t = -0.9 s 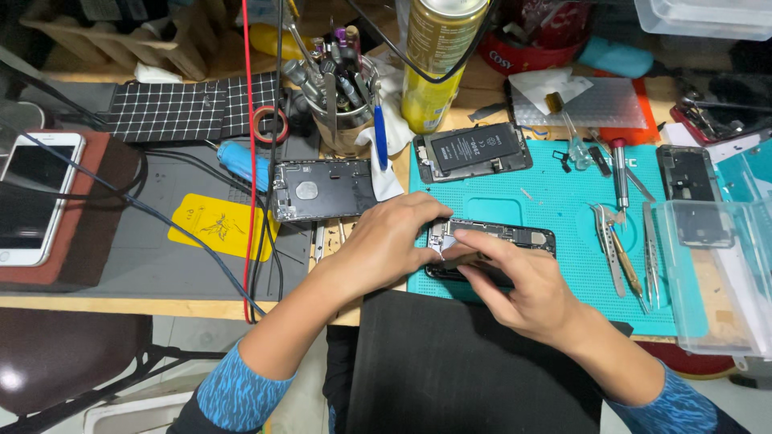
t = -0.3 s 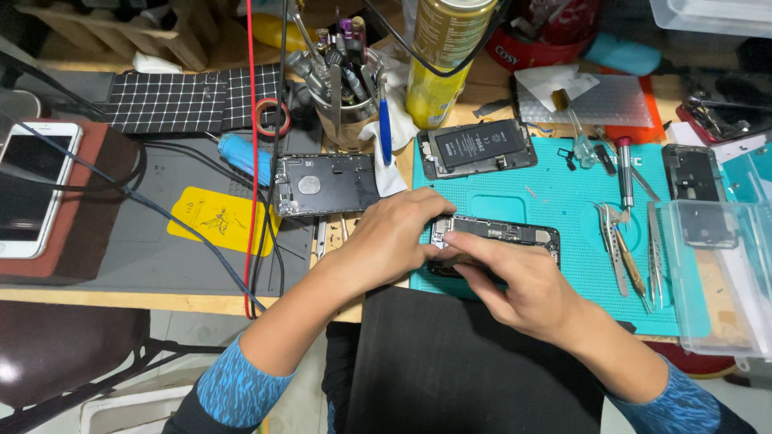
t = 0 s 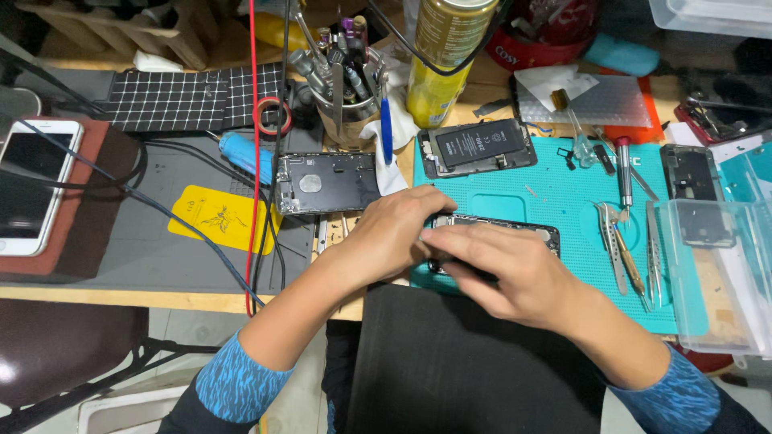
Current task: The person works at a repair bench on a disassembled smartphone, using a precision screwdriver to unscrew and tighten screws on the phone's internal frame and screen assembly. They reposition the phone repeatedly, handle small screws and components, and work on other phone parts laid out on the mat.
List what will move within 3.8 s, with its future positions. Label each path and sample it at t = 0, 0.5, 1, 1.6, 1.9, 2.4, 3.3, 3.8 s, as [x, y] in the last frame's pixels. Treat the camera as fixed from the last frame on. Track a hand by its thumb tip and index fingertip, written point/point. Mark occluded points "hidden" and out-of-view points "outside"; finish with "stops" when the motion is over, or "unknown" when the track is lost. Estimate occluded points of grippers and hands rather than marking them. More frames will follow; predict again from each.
brown precision screwdriver: [457, 255] [453, 251] [451, 258] [557, 208] [609, 184] [573, 200] [578, 226] [576, 232]
left hand: [434, 248]/[450, 206] [443, 250]/[450, 207] [436, 252]/[450, 204] [441, 254]/[449, 209] [448, 252]/[455, 214] [490, 229]/[492, 214] [484, 255]/[480, 242] [479, 256]/[477, 246]
right hand: [449, 269]/[430, 235] [452, 262]/[445, 226] [452, 269]/[442, 233] [454, 272]/[441, 239] [594, 188]/[605, 167] [561, 210]/[569, 197] [567, 236]/[585, 213] [563, 243]/[584, 219]

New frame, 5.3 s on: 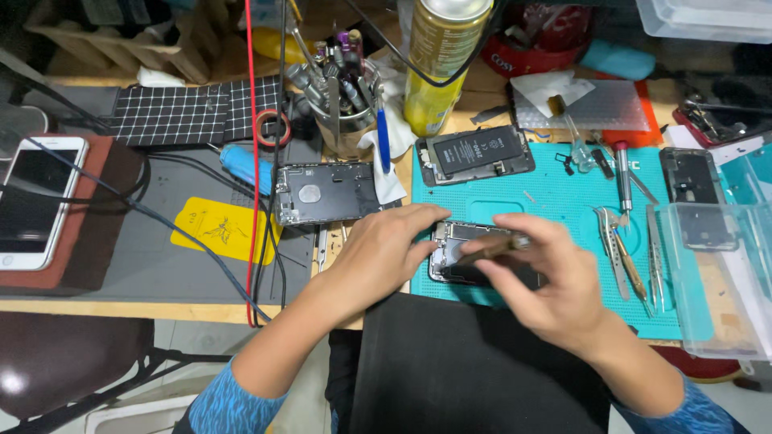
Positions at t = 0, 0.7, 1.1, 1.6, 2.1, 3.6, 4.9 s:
brown precision screwdriver: [489, 251] [459, 264] hidden hidden hidden [587, 207] [577, 192]
left hand: [434, 247]/[444, 211] [442, 255]/[446, 215] [439, 257]/[445, 216] [433, 257]/[445, 216] [429, 256]/[444, 215] [487, 228]/[489, 216] [482, 233]/[478, 221]
right hand: [488, 264]/[500, 218] [457, 277]/[452, 237] [444, 280]/[437, 245] [438, 261]/[439, 226] [433, 274]/[421, 243] [571, 215]/[578, 204] [574, 193]/[584, 186]

